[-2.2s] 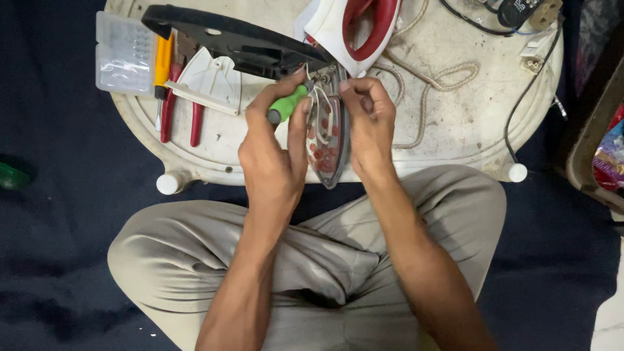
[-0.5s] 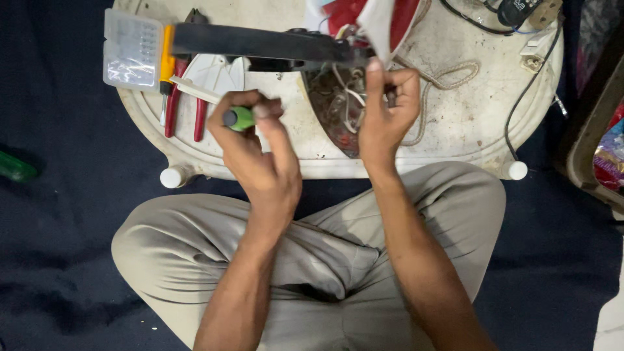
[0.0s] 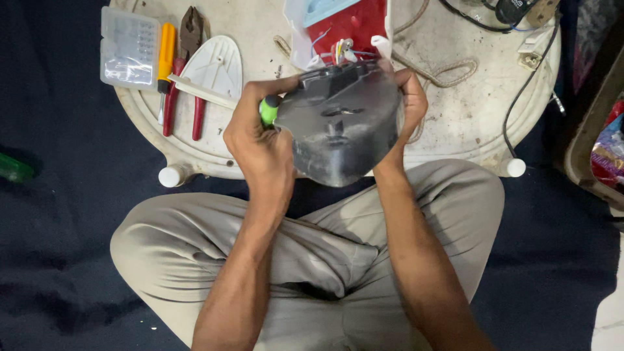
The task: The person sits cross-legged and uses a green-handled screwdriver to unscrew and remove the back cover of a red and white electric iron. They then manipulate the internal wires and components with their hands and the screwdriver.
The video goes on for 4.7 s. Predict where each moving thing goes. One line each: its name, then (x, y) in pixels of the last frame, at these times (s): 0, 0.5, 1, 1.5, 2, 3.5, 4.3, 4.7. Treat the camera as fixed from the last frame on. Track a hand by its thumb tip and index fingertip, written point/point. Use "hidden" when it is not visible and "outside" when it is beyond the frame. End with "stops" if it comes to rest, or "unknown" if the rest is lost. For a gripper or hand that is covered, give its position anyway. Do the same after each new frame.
green-handled screwdriver: (269, 110) (273, 141) (308, 150) (249, 112) (278, 149) (303, 144) stops
red and white iron body: (341, 29) (335, 26) (319, 40) (328, 43) (330, 41) (316, 42) (316, 27) (316, 25)
dark gray iron base cover: (338, 122) (352, 168) (342, 174) (334, 177) (330, 176) (325, 172) stops
left hand: (283, 122)/(288, 83) (309, 119)/(295, 112) (293, 155)/(310, 140) (279, 95)/(273, 75) (305, 128)/(305, 109) (316, 131)/(303, 121) stops
right hand: (380, 78)/(385, 83) (397, 91)/(395, 75) (341, 96)/(352, 71) (348, 85)/(352, 75) (355, 80)/(358, 68) (342, 80)/(344, 67) (341, 79)/(346, 62) (341, 79)/(347, 61)

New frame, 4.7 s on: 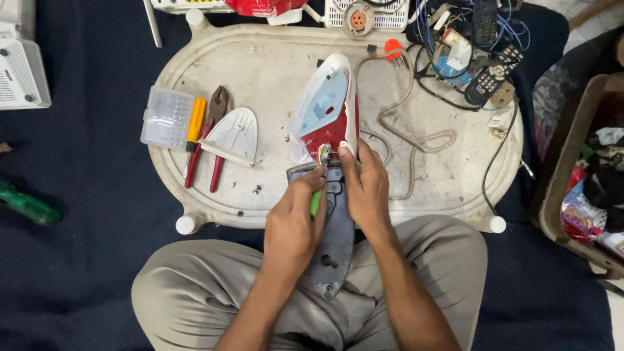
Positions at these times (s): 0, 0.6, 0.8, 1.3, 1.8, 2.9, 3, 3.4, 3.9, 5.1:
green-handled screwdriver: (317, 198) (319, 198) (317, 198) (317, 198) (319, 190) (316, 184) (317, 185) (315, 181) (311, 188) (316, 185)
left hand: (325, 192)/(317, 182) (324, 191)/(318, 183) (323, 191)/(317, 183) (323, 191)/(317, 182) (329, 185)/(315, 173) (318, 200)/(313, 200) (317, 202)/(311, 200) (322, 188)/(309, 203) (321, 191)/(306, 193) (322, 192)/(309, 185)

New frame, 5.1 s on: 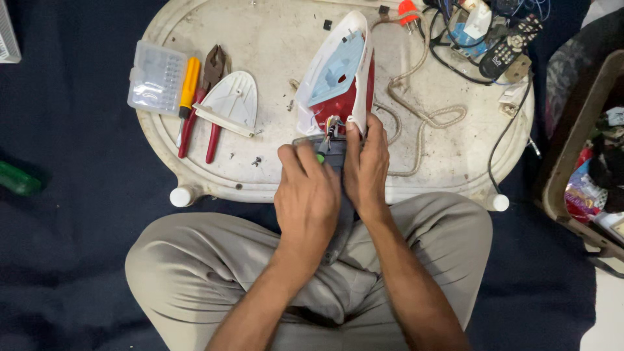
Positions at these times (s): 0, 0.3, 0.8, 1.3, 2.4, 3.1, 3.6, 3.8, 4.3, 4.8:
left hand: (326, 164)/(313, 157) (327, 159)/(310, 156) (328, 161)/(307, 157) (332, 161)/(308, 160) (329, 162)/(312, 165) (328, 164)/(312, 162) (328, 160)/(312, 163) (330, 165)/(311, 163) (328, 162)/(311, 164) (331, 149)/(313, 148)

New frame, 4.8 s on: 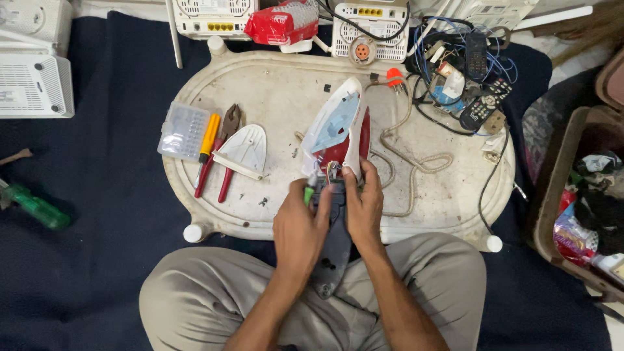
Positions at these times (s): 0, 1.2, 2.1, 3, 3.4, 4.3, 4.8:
green-handled screwdriver: (309, 192) (329, 176) (291, 188) (257, 183) (289, 192) (317, 201) (310, 201)
red and white iron body: (337, 128) (340, 132) (331, 133) (326, 133) (327, 132) (335, 126) (331, 127)
dark gray iron base cover: (334, 234) (337, 239) (320, 234) (315, 233) (318, 233) (332, 238) (330, 238)
left hand: (324, 189)/(310, 189) (339, 177)/(324, 169) (302, 186)/(289, 181) (264, 188)/(255, 184) (292, 197)/(287, 185) (317, 207)/(317, 184) (311, 215)/(305, 195)
right hand: (347, 170)/(356, 159) (348, 176)/(357, 163) (335, 176)/(348, 160) (338, 175)/(349, 160) (340, 174)/(347, 160) (326, 178)/(333, 159) (327, 174)/(342, 155)

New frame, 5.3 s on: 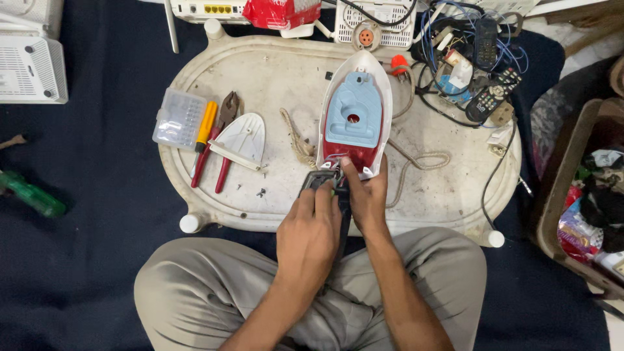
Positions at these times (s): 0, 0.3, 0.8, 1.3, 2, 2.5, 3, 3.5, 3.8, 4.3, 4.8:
green-handled screwdriver: (331, 192) (333, 191) (332, 186) (320, 185) (321, 192) (329, 187) (328, 187) (325, 186) (324, 190) (327, 191) (321, 187)
red and white iron body: (355, 115) (356, 115) (357, 115) (352, 116) (365, 115) (363, 118) (374, 119) stops
left hand: (335, 202)/(329, 185) (335, 203)/(328, 186) (333, 203)/(328, 186) (321, 200)/(313, 204) (329, 189)/(316, 188) (329, 205)/(322, 202) (331, 189)/(320, 193) (328, 189)/(317, 196) (330, 192)/(316, 185) (332, 193)/(318, 185) (326, 191)/(313, 183)
right hand: (345, 160)/(358, 144) (345, 159)/(355, 143) (346, 158)/(355, 143) (356, 156)/(357, 147) stops

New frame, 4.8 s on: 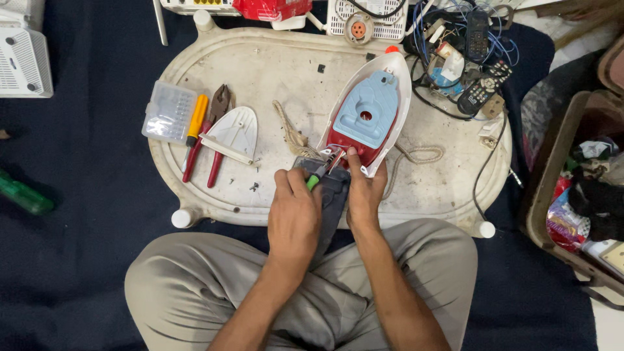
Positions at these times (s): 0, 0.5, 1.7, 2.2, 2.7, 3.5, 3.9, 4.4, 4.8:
green-handled screwdriver: (313, 180) (318, 184) (315, 183) (315, 183) (316, 184) (312, 182) (323, 178) (301, 187) (309, 183)
left hand: (318, 185)/(305, 177) (323, 187)/(309, 182) (321, 187)/(308, 181) (320, 186)/(309, 181) (323, 183)/(308, 178) (323, 178)/(309, 183) (327, 178)/(314, 186) (310, 182)/(297, 184) (324, 178)/(317, 171)

